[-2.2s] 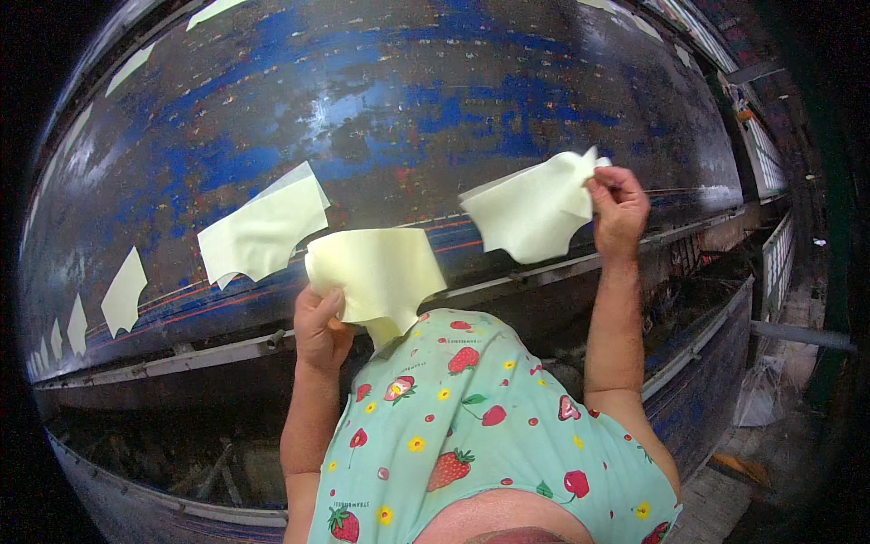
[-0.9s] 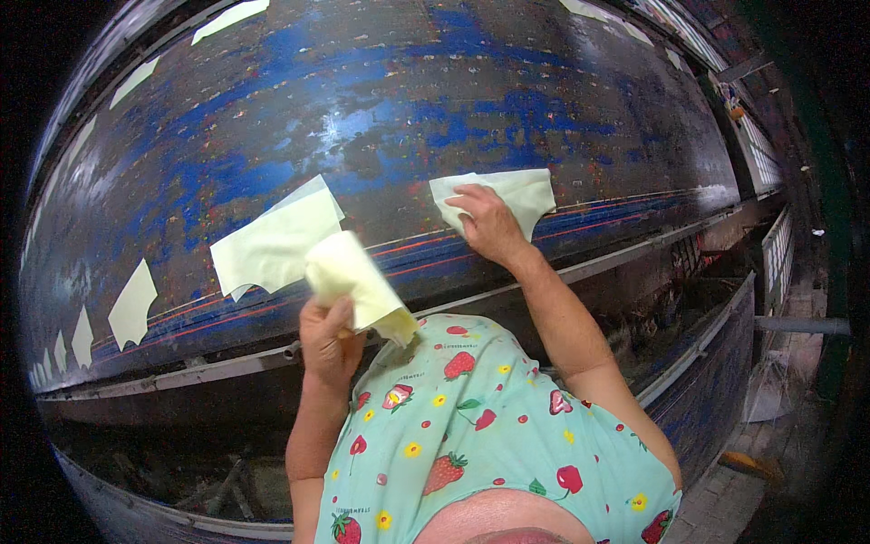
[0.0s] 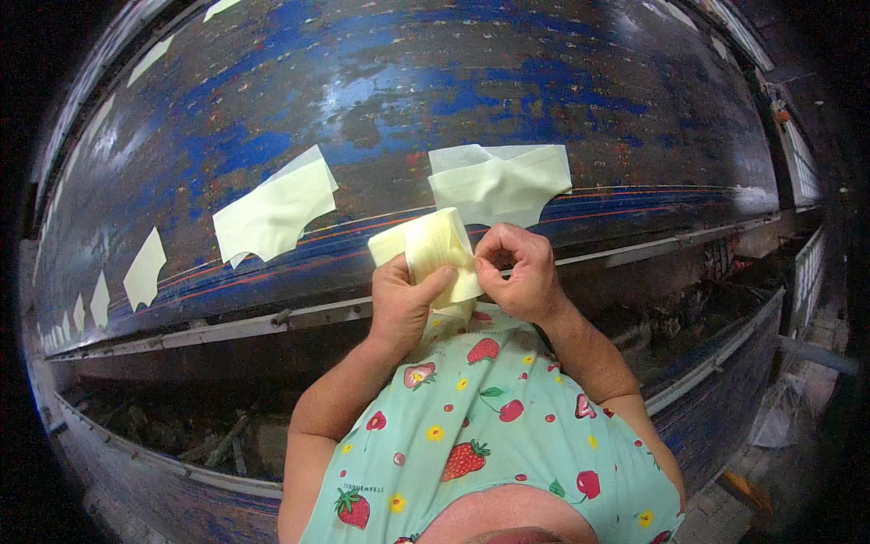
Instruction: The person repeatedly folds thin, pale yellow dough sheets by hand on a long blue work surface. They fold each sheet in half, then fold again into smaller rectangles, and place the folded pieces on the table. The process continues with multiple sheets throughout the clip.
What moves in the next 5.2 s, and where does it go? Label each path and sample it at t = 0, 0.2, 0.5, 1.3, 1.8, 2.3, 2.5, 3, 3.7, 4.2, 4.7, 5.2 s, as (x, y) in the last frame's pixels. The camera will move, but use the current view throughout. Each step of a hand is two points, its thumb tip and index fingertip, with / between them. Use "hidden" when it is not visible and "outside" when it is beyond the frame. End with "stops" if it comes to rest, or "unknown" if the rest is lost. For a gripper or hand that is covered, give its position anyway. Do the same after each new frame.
stack of pale yellow sheets: (432, 258) (472, 260) (510, 268) (367, 298) (347, 295) (548, 222) (581, 227) (645, 232) (636, 215) (645, 203) (702, 207) (736, 224)
pale yellow sheet: hidden hidden hidden (577, 180) (513, 176) (506, 179) stops
pale yellow sheet: hidden hidden hidden hidden hidden hidden hidden (609, 206) (601, 208) (688, 153) (652, 163) (652, 163)
left hand: (454, 271)/(452, 256) (489, 276)/(482, 260) (527, 284)/(515, 266) (319, 341)/(315, 315) (304, 316)/(311, 284) (556, 239)/(551, 220) (590, 242)/(583, 225) (647, 239)/(638, 228) (641, 220)/(629, 207) (630, 201)/(638, 185) (707, 216)/(699, 208) (741, 230)/(735, 223)
right hand: (478, 262)/(484, 259) (511, 271)/(517, 266) (539, 278)/(543, 275) (639, 150)/(643, 145) (484, 198)/(474, 191) (582, 239)/(585, 228) (612, 230)/(616, 229) (664, 231)/(659, 224) (654, 201)/(652, 202) (710, 158)/(712, 158) (718, 211)/(715, 203) (740, 228)/(741, 227)

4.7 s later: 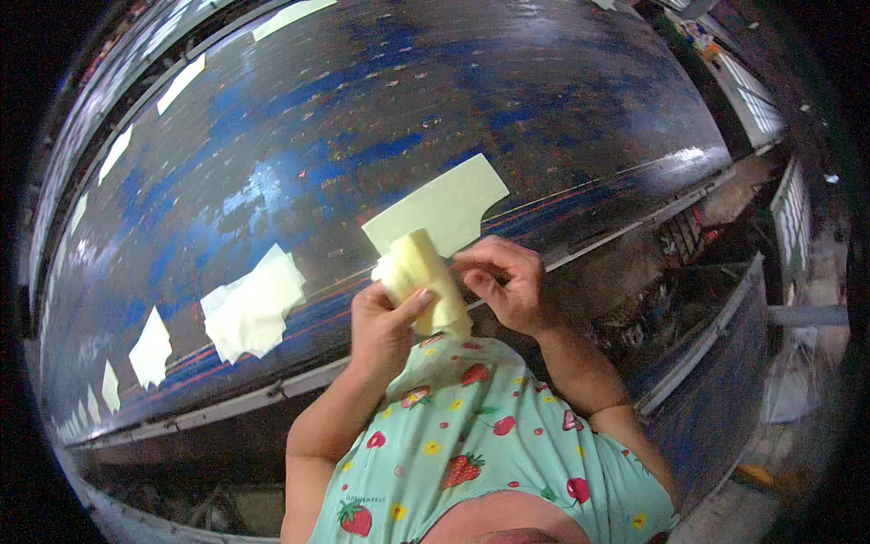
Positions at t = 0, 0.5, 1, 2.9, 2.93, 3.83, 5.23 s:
stack of pale yellow sheets: (421, 282) (565, 258) (608, 212) (634, 209) (631, 207) (699, 171) (707, 164)
pale yellow sheet: hidden hidden (600, 204) (657, 137) (648, 139) (612, 166) (612, 166)
left hand: (428, 295)/(425, 282) (572, 265)/(564, 255) (607, 219)/(603, 215) (629, 224)/(632, 199) (624, 223)/(628, 199) (704, 176)/(697, 171) (713, 166)/(706, 162)
right hand: (461, 274)/(460, 260) (587, 255)/(589, 252) (627, 218)/(627, 209) (660, 134)/(659, 129) (646, 139)/(644, 133) (710, 174)/(709, 174) (713, 169)/(711, 169)

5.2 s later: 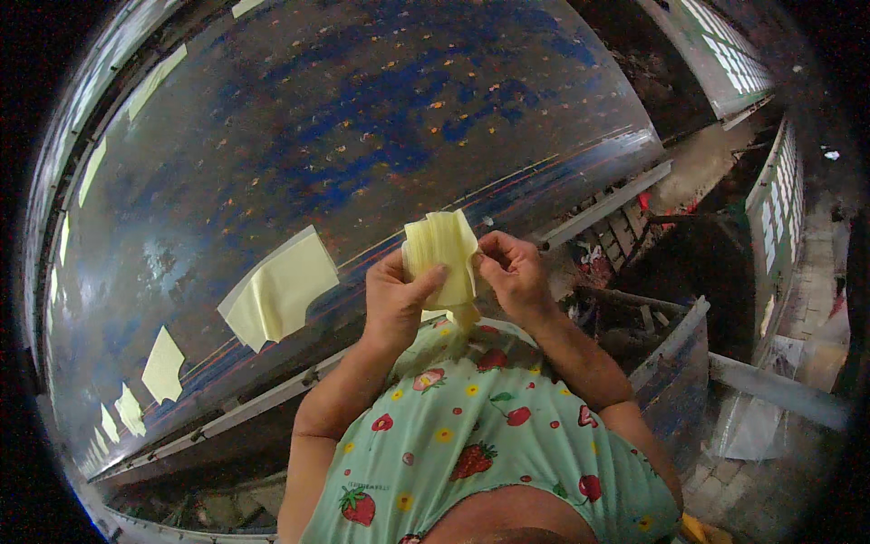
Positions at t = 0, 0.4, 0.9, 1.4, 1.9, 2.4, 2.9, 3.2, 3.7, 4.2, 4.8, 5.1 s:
stack of pale yellow sheets: (439, 260) (389, 269) (326, 268) (472, 217) (662, 255) (713, 320) (725, 357) (710, 372) (692, 390) (714, 356) (743, 324) (731, 351)
pale yellow sheet: hidden (481, 233) (484, 150) (474, 189) stops
pale yellow sheet: hidden hidden hidden hidden hidden (696, 319) (696, 369) (677, 383) (657, 394) (638, 393) (644, 414) (654, 394)
left hand: (443, 270)/(441, 253) (360, 273)/(381, 240) (288, 285)/(309, 243) (479, 240)/(475, 228) (663, 268)/(659, 257) (712, 319)/(711, 316) (725, 353)/(724, 357) (709, 367)/(706, 373) (696, 386)/(690, 391) (739, 347)/(728, 352) (758, 315)/(750, 325) (738, 345)/(732, 351)
right hand: (475, 258)/(470, 257) (537, 199)/(533, 199) (463, 189)/(459, 183) (499, 246)/(508, 229) (669, 281)/(673, 278) (705, 341)/(713, 336) (720, 364)/(720, 366) (707, 371)/(704, 375) (684, 396)/(680, 396) (645, 445)/(644, 449) (682, 393)/(685, 393) (679, 366)/(680, 368)

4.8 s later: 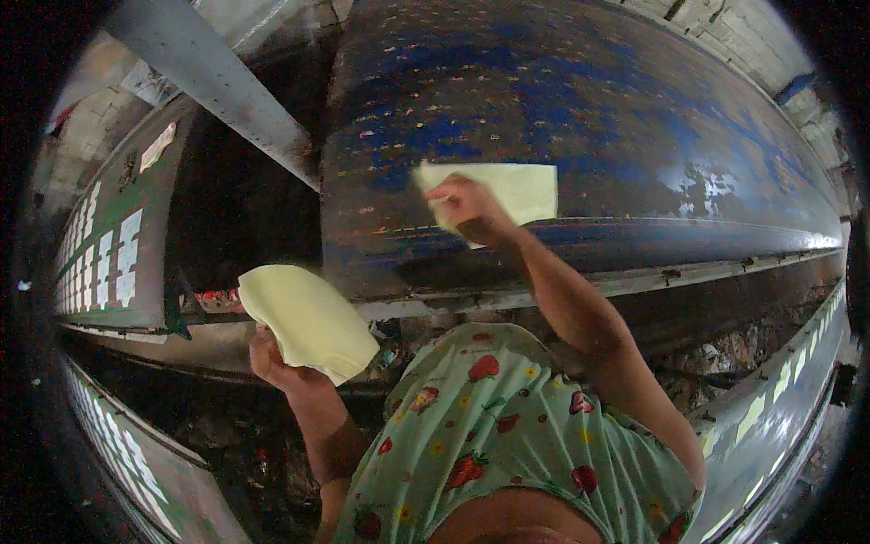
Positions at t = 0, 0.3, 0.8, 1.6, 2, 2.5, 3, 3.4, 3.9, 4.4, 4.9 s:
stack of pale yellow sheets: (307, 321) (350, 277) (532, 276) (659, 291) (622, 272) (609, 222) (692, 232) (734, 275) (762, 302) (777, 303) (790, 271)
pale yellow sheet: (496, 196) (466, 210) stops
pale yellow sheet: hidden hidden hidden (631, 279) (647, 273) (658, 192) (642, 196) stops
pale yellow sheet: hidden hidden hidden hidden hidden hidden hidden hidden (760, 319) (779, 312) (793, 275)
left hand: (265, 333)/(276, 302) (331, 286)/(338, 264) (536, 284)/(538, 272) (661, 300)/(661, 286) (602, 259)/(606, 237) (594, 211)/(600, 190) (693, 244)/(690, 236) (735, 281)/(735, 270) (763, 307)/(763, 300) (778, 307)/(778, 304) (791, 274)/(790, 271)
right hand: (442, 208)/(432, 199) (434, 259)/(427, 248) (551, 294)/(556, 286) (671, 297)/(666, 301) (715, 268)/(706, 272) (674, 205)/(675, 198) (704, 252)/(705, 247) (739, 288)/(735, 288) (762, 314)/(759, 312) (777, 314)/(777, 314) (791, 282)/(792, 282)

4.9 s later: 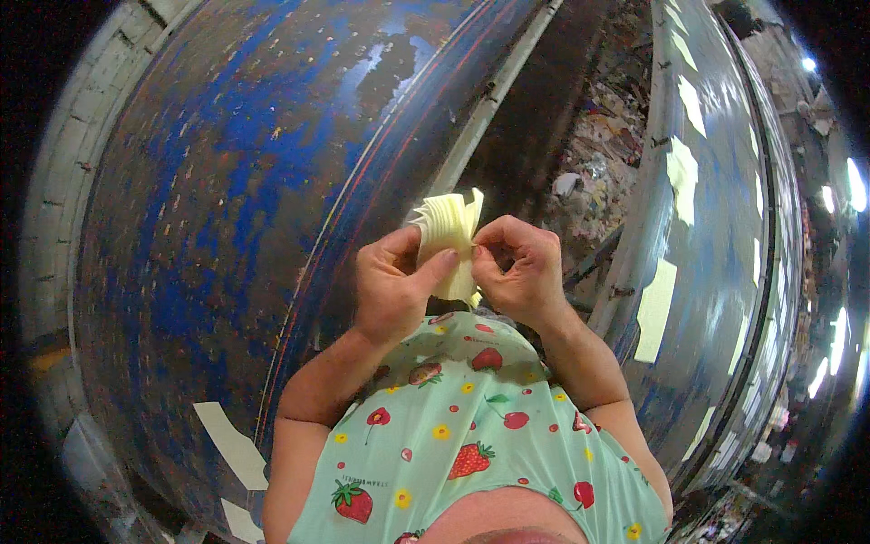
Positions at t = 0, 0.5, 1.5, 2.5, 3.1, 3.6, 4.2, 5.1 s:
stack of pale yellow sheets: (444, 242) (418, 195) (437, 202) (404, 223) (408, 225) (419, 226) (344, 332) (293, 386)
pale yellow sheet: (472, 224) (422, 173) (424, 178) (404, 189) (408, 194) (414, 200) (414, 180) (301, 286)
left hand: (451, 254)/(452, 234) (428, 194)/(422, 179) (443, 198)/(431, 186) (414, 226)/(409, 218) (425, 226)/(415, 225) (432, 228)/(424, 226) (310, 396)/(294, 364) (287, 412)/(274, 380)
right hand: (476, 254)/(480, 248) (446, 190)/(448, 188) (453, 187)/(455, 184) (425, 210)/(428, 208) (435, 223)/(437, 212) (444, 219)/(445, 211) (453, 103)/(443, 107) (316, 309)/(304, 304)

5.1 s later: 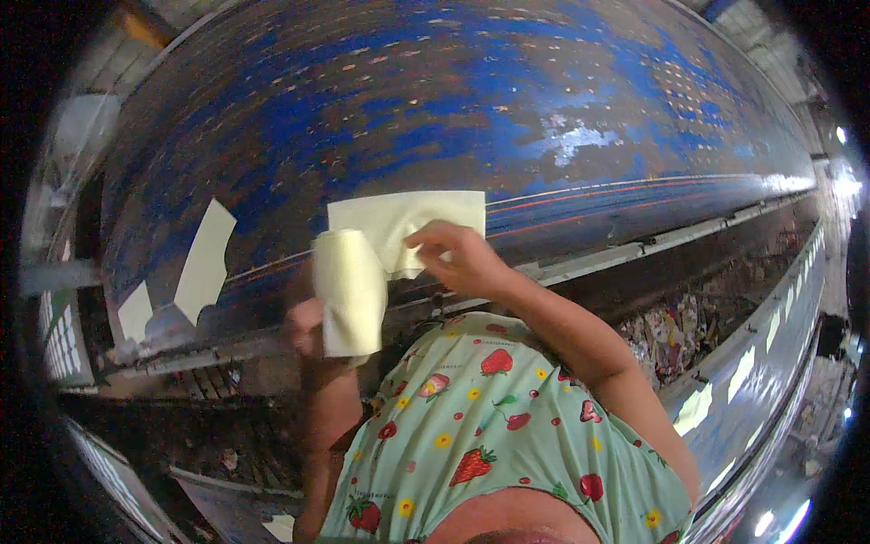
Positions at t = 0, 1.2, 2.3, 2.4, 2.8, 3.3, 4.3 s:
stack of pale yellow sheets: (349, 291) (632, 248) (624, 177) (644, 178) (686, 201) (730, 233) (756, 215)
pale yellow sheet: hidden (610, 239) (611, 162) stops
left hand: (321, 304)/(338, 270) (630, 258)/(620, 232) (624, 186)/(614, 156) (646, 190)/(642, 167) (691, 216)/(689, 205) (728, 245)/(728, 235) (757, 224)/(755, 218)
right hand: (418, 258)/(410, 243) (649, 249)/(644, 254) (631, 195)/(625, 186) (657, 196)/(653, 186) (700, 218)/(699, 215) (735, 248)/(734, 247) (762, 228)/(762, 229)

